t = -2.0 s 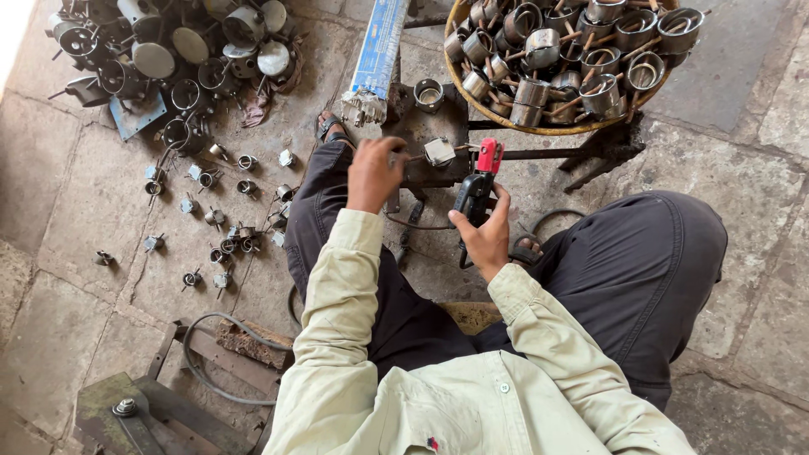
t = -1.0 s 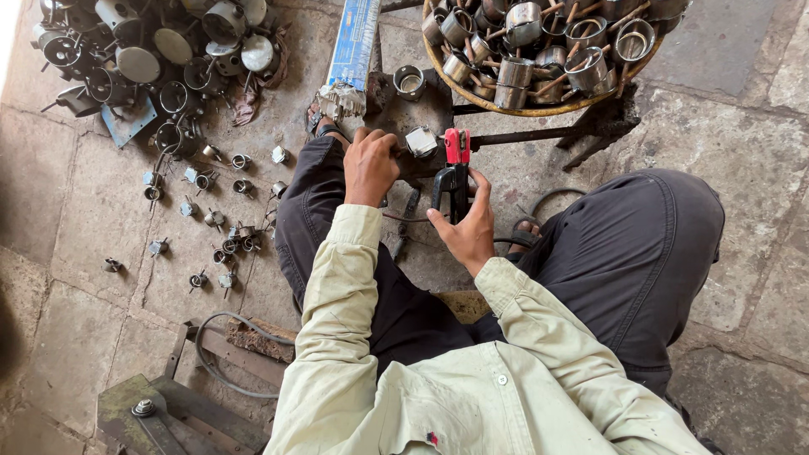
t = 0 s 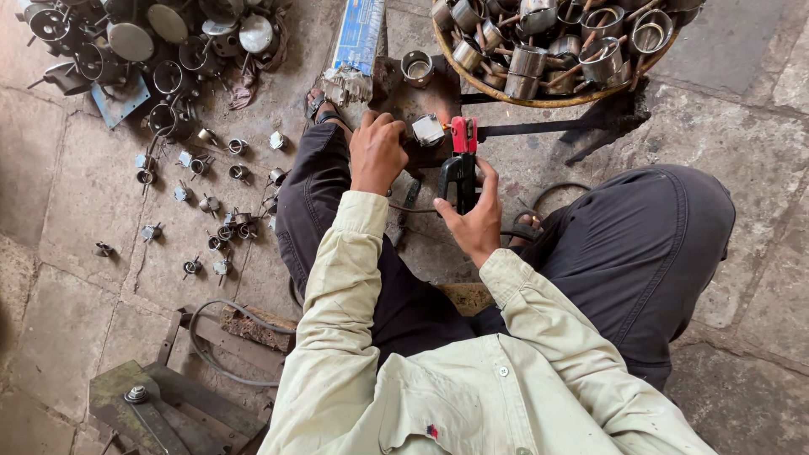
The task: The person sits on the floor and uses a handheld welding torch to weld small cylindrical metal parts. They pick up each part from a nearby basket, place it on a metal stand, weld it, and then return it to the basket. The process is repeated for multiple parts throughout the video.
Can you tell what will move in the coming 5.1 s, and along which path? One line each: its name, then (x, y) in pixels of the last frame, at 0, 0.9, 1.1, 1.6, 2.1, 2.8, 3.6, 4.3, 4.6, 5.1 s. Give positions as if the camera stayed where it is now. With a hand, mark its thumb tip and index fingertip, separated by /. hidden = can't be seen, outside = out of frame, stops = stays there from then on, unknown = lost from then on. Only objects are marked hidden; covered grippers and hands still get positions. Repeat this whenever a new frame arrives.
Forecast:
red and black welding electrode holder: (461, 166) (461, 164) (462, 164) (466, 160) (461, 162) (460, 161) (459, 161) (476, 154) stops
right hand: (439, 200)/(478, 158) (438, 201)/(478, 157) (438, 201)/(476, 158) (441, 197)/(481, 156) (439, 199)/(476, 157) (439, 199)/(475, 156) (437, 199)/(475, 156) (452, 188)/(492, 150) stops

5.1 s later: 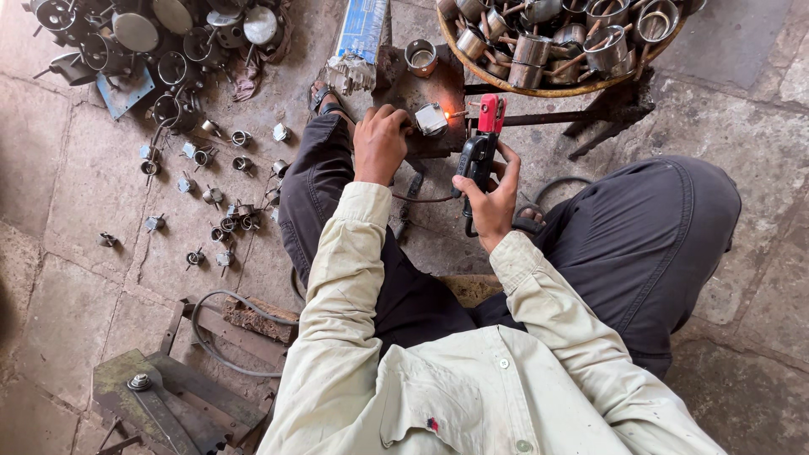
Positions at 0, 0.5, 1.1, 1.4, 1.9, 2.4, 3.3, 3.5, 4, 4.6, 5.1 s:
red and black welding electrode holder: (480, 148) (488, 145) (493, 143) (500, 137) (593, 124) (605, 107) (486, 152) (486, 158) (484, 159) (485, 155) (470, 152)
small metal cylinder with square plate and stem: (431, 119) (442, 127) (201, 126) hidden hidden hidden hidden hidden hidden hidden hidden
left hand: (406, 130)/(406, 120) (406, 139)/(409, 126) (202, 160)/(209, 147) (237, 143)/(230, 138) outside outside (414, 121)/(407, 120) (413, 134)/(410, 129) (404, 137)/(413, 125) (376, 121)/(386, 106) (408, 133)/(414, 123)
right hand: (458, 180)/(494, 143) (465, 175)/(503, 140) (470, 175)/(507, 139) (479, 166)/(513, 130) (562, 150)/(609, 120) (576, 133)/(617, 107) (468, 181)/(499, 145) (468, 184)/(498, 150) (467, 186)/(497, 151) (464, 183)/(499, 149) (449, 187)/(486, 148)

